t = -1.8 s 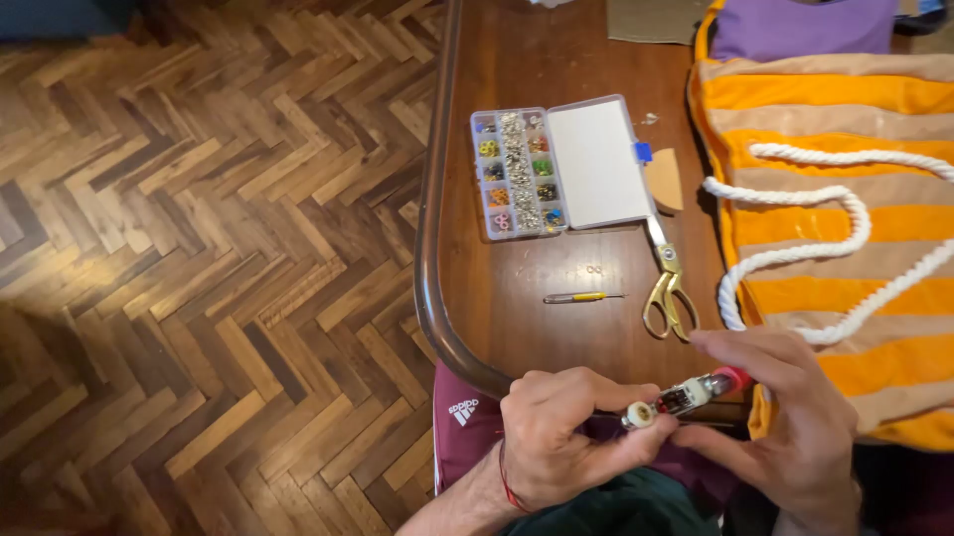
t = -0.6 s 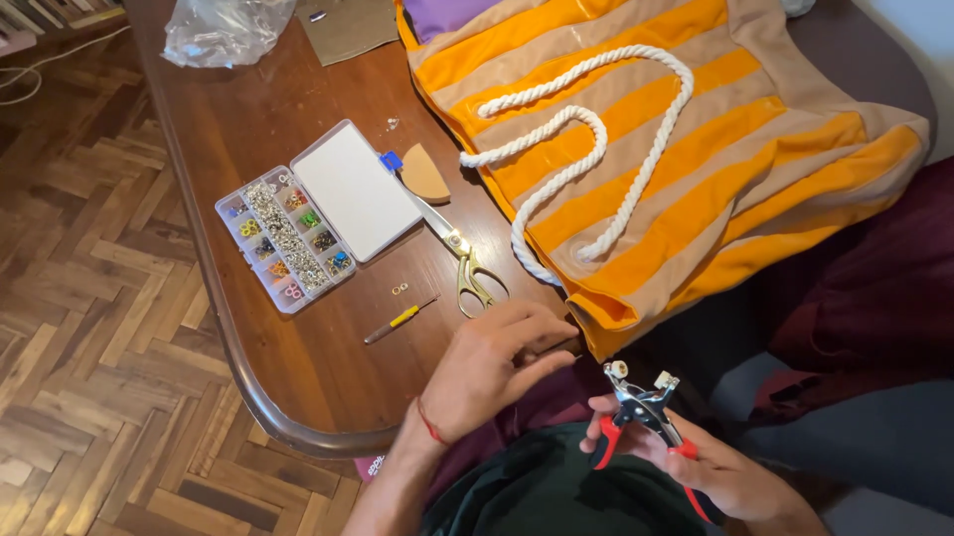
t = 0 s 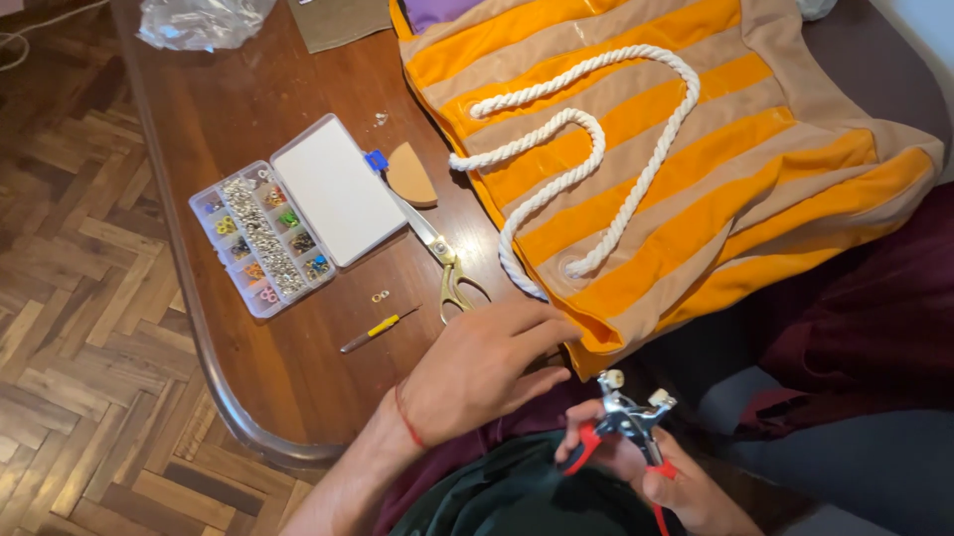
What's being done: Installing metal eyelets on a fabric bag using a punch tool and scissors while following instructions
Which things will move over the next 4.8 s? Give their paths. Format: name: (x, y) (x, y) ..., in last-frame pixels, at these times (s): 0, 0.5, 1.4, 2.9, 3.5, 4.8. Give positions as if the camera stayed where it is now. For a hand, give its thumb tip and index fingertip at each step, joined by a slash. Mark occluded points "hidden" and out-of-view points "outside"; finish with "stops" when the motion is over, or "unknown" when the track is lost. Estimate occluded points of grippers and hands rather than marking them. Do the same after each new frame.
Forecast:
red-handled eyelet pliers: (630, 426) (580, 453) (576, 450) (581, 426) (597, 438) (568, 396)
orange and beige striped fabric bag: (648, 156) (648, 156) (648, 156) (638, 165) (639, 178) (621, 178)
left hand: (567, 368)/(577, 340) (543, 418)/(565, 396) (550, 354)/(560, 353) (595, 326)/(593, 326) (591, 328)/(600, 329) (582, 327)/(585, 327)
right hand: (649, 476)/(576, 415) (609, 504)/(532, 460) (587, 506)/(531, 453) (562, 468)/(534, 395) (607, 490)/(552, 402) (565, 419)/(539, 394)

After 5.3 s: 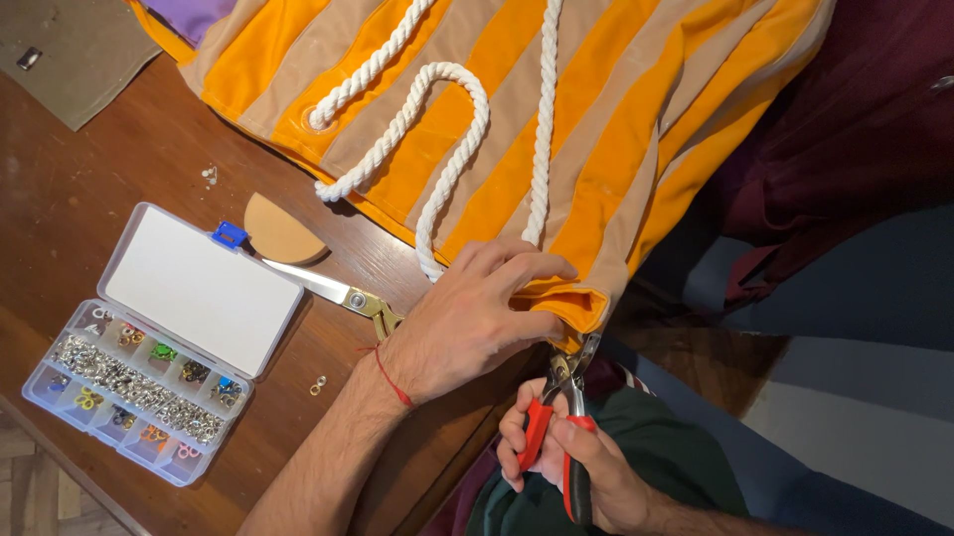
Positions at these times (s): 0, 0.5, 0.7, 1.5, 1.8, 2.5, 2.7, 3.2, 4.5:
red-handled eyelet pliers: (562, 390) (558, 394) (559, 396) (569, 395) (570, 399) (569, 396) (569, 394) (566, 394) (603, 496)
orange and beige striped fabric bag: (514, 119) (509, 124) (507, 127) (505, 133) (510, 134) (509, 139) (514, 135) (512, 134) (533, 148)
left hand: (554, 330)/(552, 332) (553, 330)/(552, 334) (550, 332)/(553, 336) (552, 330)/(559, 329) (552, 319)/(561, 315) (549, 327)/(556, 321) (550, 327)/(552, 330) (557, 325)/(562, 328) (578, 502)/(575, 490)
right hand: (554, 412)/(523, 412) (537, 415)/(521, 421) (534, 417)/(524, 424) (543, 422)/(541, 434) (564, 431)/(533, 437) (545, 430)/(536, 423) (546, 424)/(530, 419) (537, 423)/(529, 420) outside

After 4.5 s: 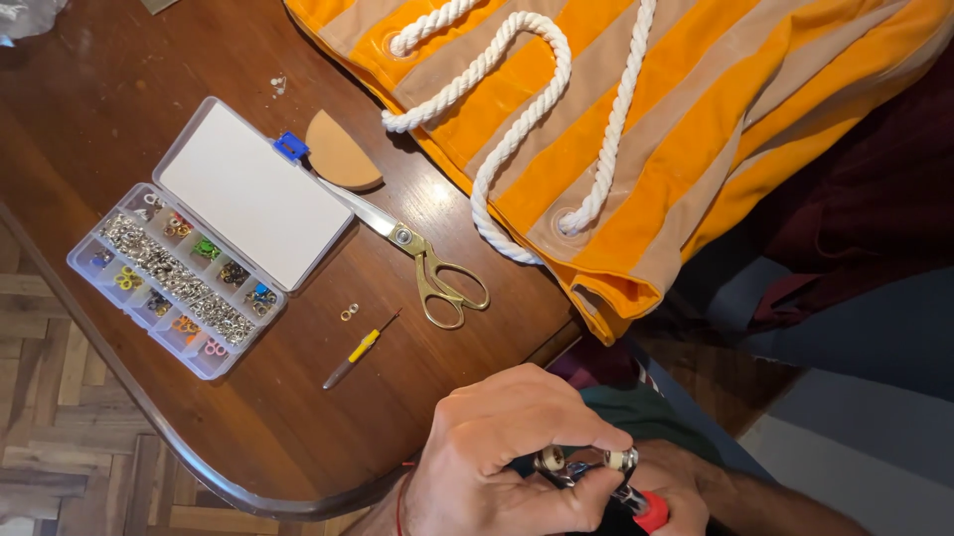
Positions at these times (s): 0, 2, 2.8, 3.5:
red-handled eyelet pliers: (604, 479) hidden (612, 509) (614, 510)
left hand: (624, 456)/(626, 443) outside/(606, 441) (570, 510)/(554, 482) (571, 529)/(555, 489)

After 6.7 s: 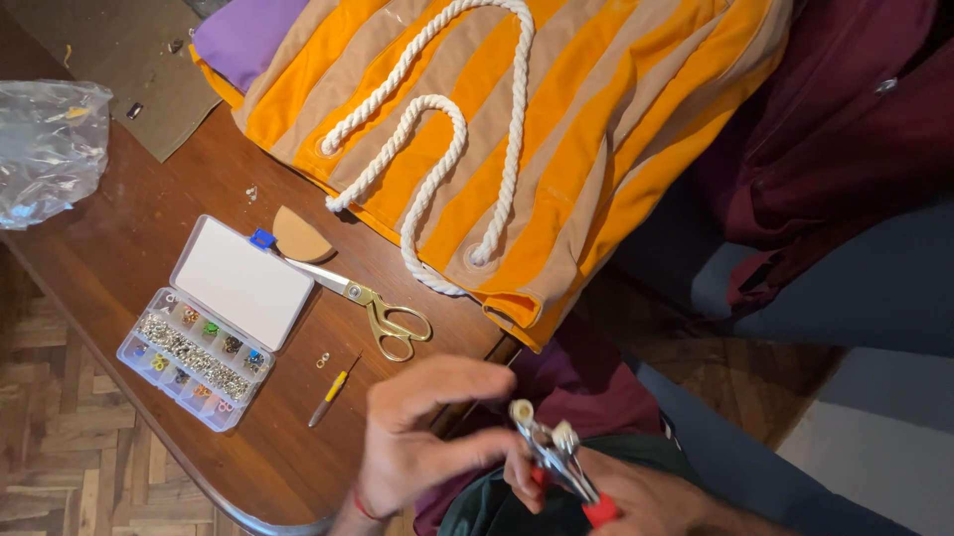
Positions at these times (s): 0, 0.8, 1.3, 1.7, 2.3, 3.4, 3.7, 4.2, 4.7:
red-handled eyelet pliers: (559, 462) (510, 384) (518, 374) (518, 375) (519, 376) (517, 376) (516, 379) (514, 379) (521, 384)
orange and beige striped fabric bag: (499, 127) (455, 142) (449, 135) (452, 131) (453, 131) (456, 133) stops
left hand: (512, 440)/(501, 386) (510, 300)/(501, 304) (507, 303)/(501, 307) (502, 304)/(499, 312) (509, 319)/(506, 320) (506, 326)/(500, 320) (521, 325)/(501, 316) (521, 312)/(497, 304) (490, 355)/(480, 342)
right hand: (572, 523)/(529, 486) (503, 418)/(477, 398) (507, 402)/(488, 383) (499, 404)/(485, 387) (500, 406)/(484, 392) (498, 402)/(485, 387) (487, 403)/(483, 410) (478, 403)/(485, 397) (486, 407)/(489, 411)

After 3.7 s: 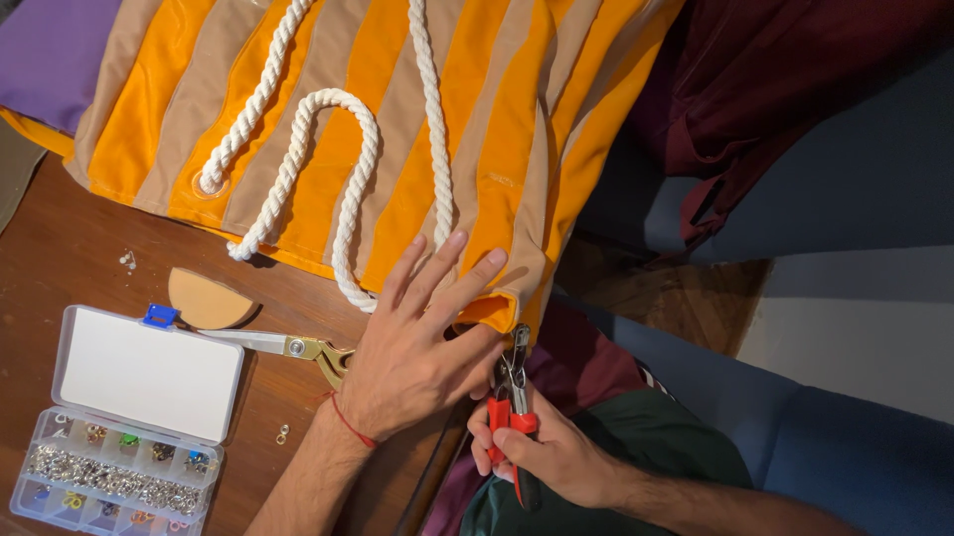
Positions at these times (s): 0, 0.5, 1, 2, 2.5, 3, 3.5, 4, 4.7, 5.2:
red-handled eyelet pliers: (513, 392) (509, 391) (516, 391) (569, 374) (574, 375) (595, 366) (590, 356) (603, 354) (613, 370) (581, 414)
orange and beige striped fabric bag: (373, 134) (370, 134) (375, 137) (375, 137) (375, 137) (375, 137) (375, 137) (375, 137) (391, 148) (397, 137)
left hand: (508, 340)/(482, 336) (504, 327)/(475, 324) (485, 389)/(469, 377) (600, 344)/(587, 371) (606, 343)/(584, 365) (600, 354)/(613, 334) (608, 371)/(603, 330) (625, 345)/(593, 308) (576, 359)/(539, 337) (524, 349)/(530, 350)
right hand: (490, 429)/(486, 435) (479, 429)/(484, 419) (487, 427)/(491, 430) (548, 416)/(556, 433) (578, 348)/(559, 410) (600, 324)/(579, 353) (592, 314)/(606, 380) (611, 348)/(606, 309) (611, 328)/(571, 368) (554, 443)/(530, 395)

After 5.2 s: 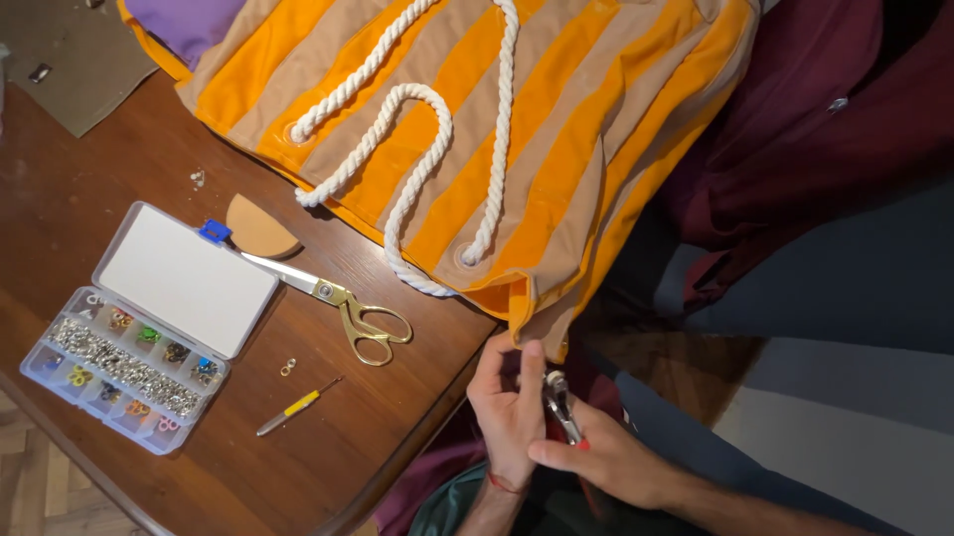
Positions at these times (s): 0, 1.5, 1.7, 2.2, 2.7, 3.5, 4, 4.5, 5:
red-handled eyelet pliers: (565, 417) (397, 139) stops
orange and beige striped fabric bag: (470, 134) (466, 102) (459, 108) (482, 137) (480, 136) (481, 131) (473, 122) (473, 118) (465, 116)
left hand: (531, 344)/(534, 347) (464, 329)/(405, 268) (481, 331)/(415, 286) (479, 360)/(495, 356) (496, 352)/(483, 345) (489, 354)/(476, 351) (471, 337)/(432, 332) (481, 365)/(467, 329) (495, 346)/(484, 324)
right hand: (534, 438)/(518, 396) (401, 267)/(316, 230) (469, 321)/(432, 301) (524, 322)/(529, 329) (502, 339)/(501, 315) (503, 290)/(465, 266) (486, 314)/(482, 294) (514, 327)/(482, 317) (551, 265)/(490, 255)

